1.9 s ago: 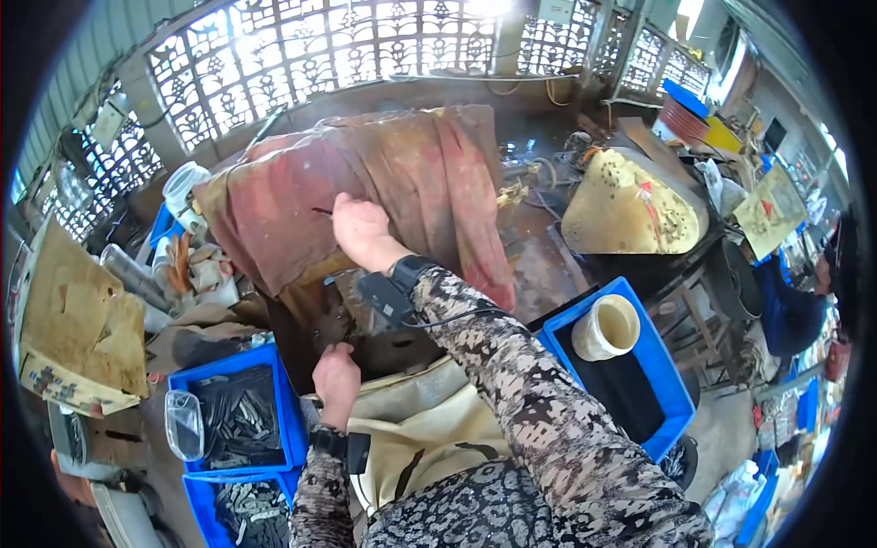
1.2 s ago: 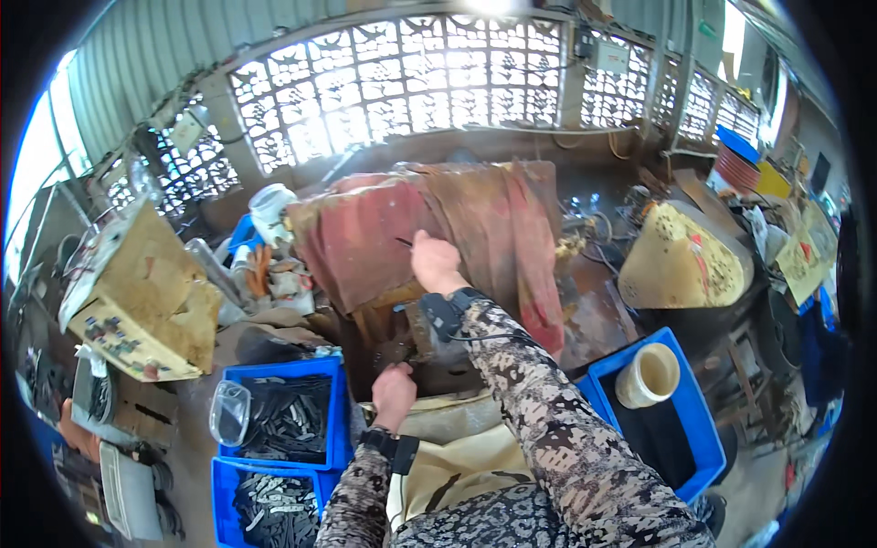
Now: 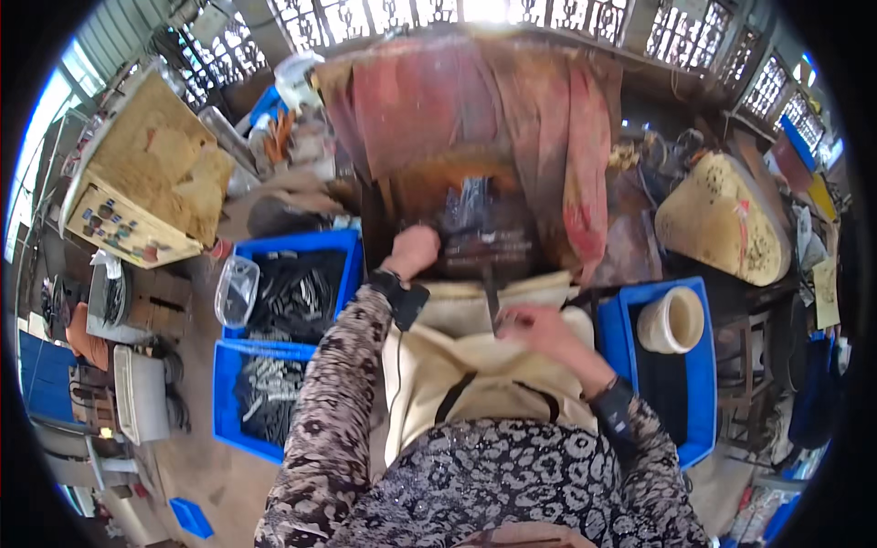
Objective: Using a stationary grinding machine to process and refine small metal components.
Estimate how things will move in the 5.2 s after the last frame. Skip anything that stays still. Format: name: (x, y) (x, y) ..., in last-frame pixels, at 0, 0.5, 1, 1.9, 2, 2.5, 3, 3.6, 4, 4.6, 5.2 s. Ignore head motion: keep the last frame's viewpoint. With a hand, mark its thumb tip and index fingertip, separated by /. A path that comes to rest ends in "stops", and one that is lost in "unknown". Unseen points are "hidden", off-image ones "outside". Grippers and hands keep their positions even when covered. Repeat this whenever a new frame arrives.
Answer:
hinged metal clamp with lever handle: (488, 260) (490, 278) (484, 269) (480, 267) (485, 261) (471, 205) stops
flat black metal piece with notched tip: (518, 319) (523, 234) (494, 343) (486, 343) (495, 328) (475, 124) (483, 105) (492, 96) (517, 235) (498, 160) (530, 228)
left hand: (432, 249)/(429, 252) (457, 279)/(471, 257) (440, 244)/(455, 234) (429, 244)/(443, 236) (421, 241)/(431, 232) (237, 504)/(255, 469) (209, 546)/(218, 519) (278, 300)/(278, 308) (334, 305)/(334, 307) (308, 310)/(306, 312) (370, 256)/(370, 241)
right hand: (502, 323)/(502, 314) (513, 240)/(504, 239) (486, 350)/(489, 330) (497, 348)/(489, 327) (503, 330)/(496, 308) (471, 129)/(479, 119) (471, 115)/(480, 106) (480, 109)/(494, 94) (510, 237)/(516, 225) (490, 165)/(502, 149) (524, 231)/(527, 222)

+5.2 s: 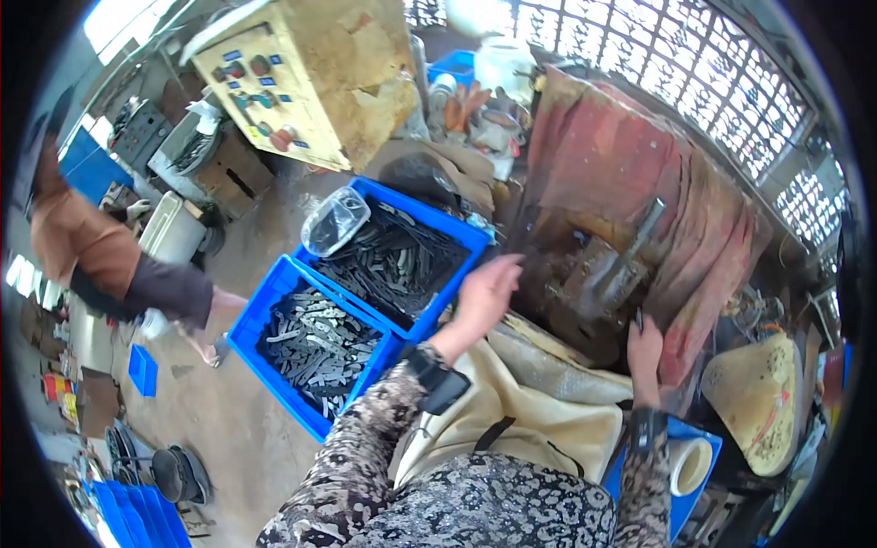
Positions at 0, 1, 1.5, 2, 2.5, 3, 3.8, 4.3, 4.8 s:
left hand: (513, 272)/(518, 257) (562, 290)/(560, 289) (559, 288)/(556, 288) (569, 308)/(563, 310) (512, 288)/(512, 293) (544, 301)/(543, 303) stops
right hand: (635, 321)/(640, 315) (634, 331)/(641, 317) (627, 337)/(630, 327) (626, 327)/(633, 316) (620, 336)/(628, 333) stops

